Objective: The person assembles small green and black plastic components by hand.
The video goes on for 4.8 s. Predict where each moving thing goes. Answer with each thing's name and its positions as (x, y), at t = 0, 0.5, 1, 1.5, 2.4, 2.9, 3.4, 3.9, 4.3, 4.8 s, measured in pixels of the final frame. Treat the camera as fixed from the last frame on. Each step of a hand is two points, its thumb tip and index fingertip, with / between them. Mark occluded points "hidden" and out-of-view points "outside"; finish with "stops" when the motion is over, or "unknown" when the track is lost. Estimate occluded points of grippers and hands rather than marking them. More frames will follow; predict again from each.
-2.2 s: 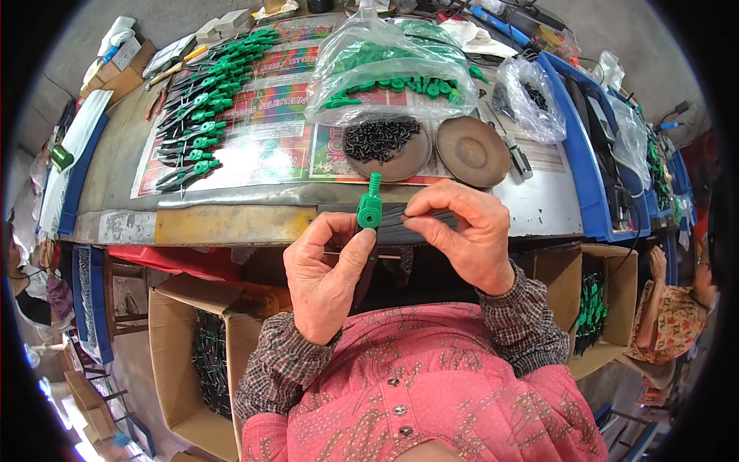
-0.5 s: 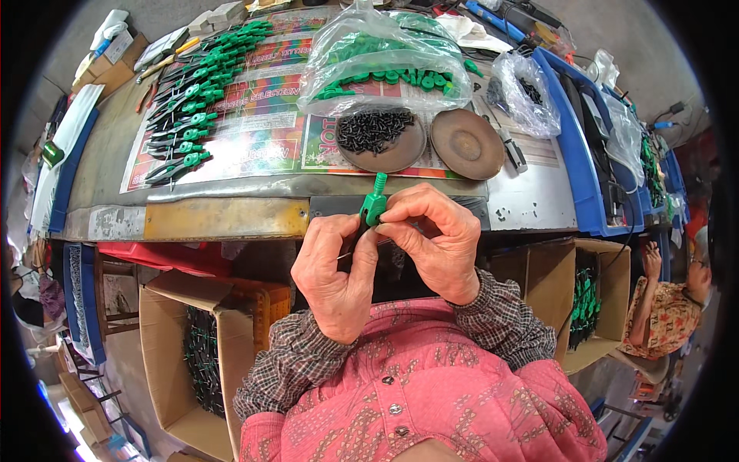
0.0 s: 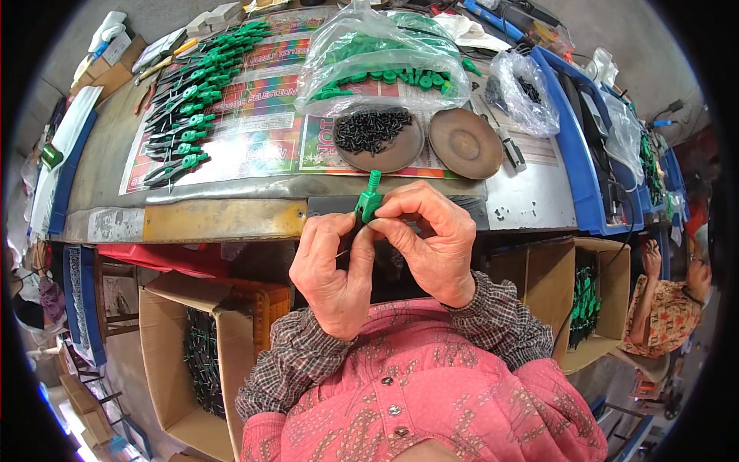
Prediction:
black clamp with green threaded head: (367, 210) (371, 216) (392, 243) (389, 238) (379, 230) (371, 224) (369, 219) (379, 229) (381, 229) (373, 228)
left hand: (365, 228)/(355, 221) (367, 235)/(359, 228) (391, 256)/(389, 257) (386, 251)/(387, 250) (376, 249)/(370, 243) (371, 243)/(363, 235) (368, 236)/(361, 230) (375, 248)/(368, 247) (377, 247)/(369, 246) (368, 240)/(368, 241)
right hand: (374, 226)/(384, 214) (384, 224)/(389, 215) (396, 208)/(395, 202) (402, 207)/(403, 196) (388, 238)/(391, 227) (379, 234)/(385, 228) (377, 227)/(381, 219) (376, 242)/(369, 221) (380, 241)/(369, 225) (376, 234)/(366, 213)

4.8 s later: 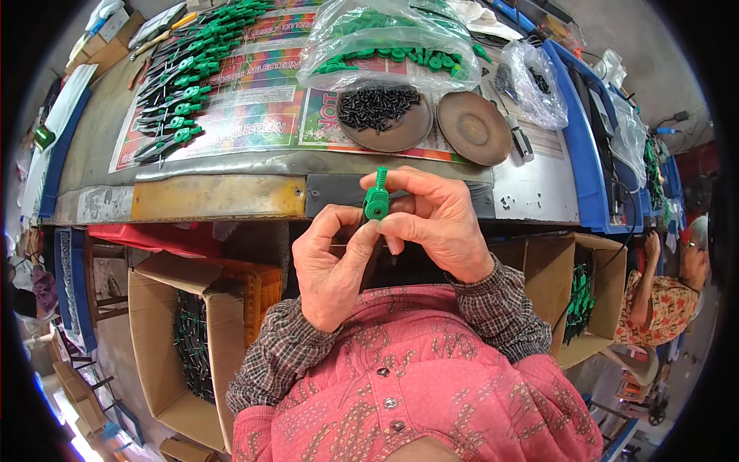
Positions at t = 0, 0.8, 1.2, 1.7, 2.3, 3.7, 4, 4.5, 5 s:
black clamp with green threaded head: (376, 210) (339, 182) (181, 125) (183, 140) stops
black clamp with metal pin: hidden hidden hidden hidden hidden hidden hidden (198, 317) (195, 281)
left hand: (372, 223)/(370, 224) (323, 210)/(316, 180) (180, 142)/(172, 123) (169, 139)/(166, 117) (151, 276)/(149, 272) (218, 331)/(216, 329) (240, 317)/(235, 314) (197, 312)/(196, 313) (188, 279)/(194, 275)
right hand: (382, 217)/(370, 194) (370, 185)/(367, 176) (370, 191)/(363, 182) (375, 193)/(367, 185) (387, 173)/(380, 171) (406, 156)/(409, 149) (403, 156)/(406, 152) (367, 177)/(366, 179) (336, 225)/(329, 217)

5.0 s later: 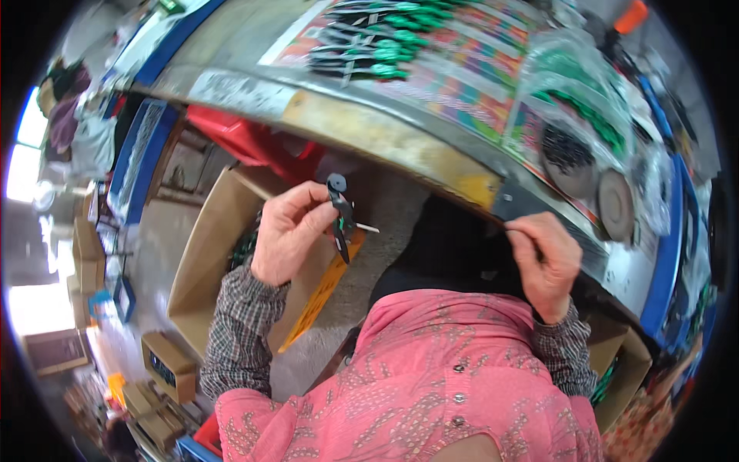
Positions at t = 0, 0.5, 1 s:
black clamp with metal pin: (342, 215) (524, 282) (539, 265)
left hand: (335, 209)/(343, 208) (524, 262)/(522, 262) (540, 263)/(539, 252)
right hand: (514, 232)/(515, 223) (544, 265)/(543, 250) (551, 265)/(560, 254)

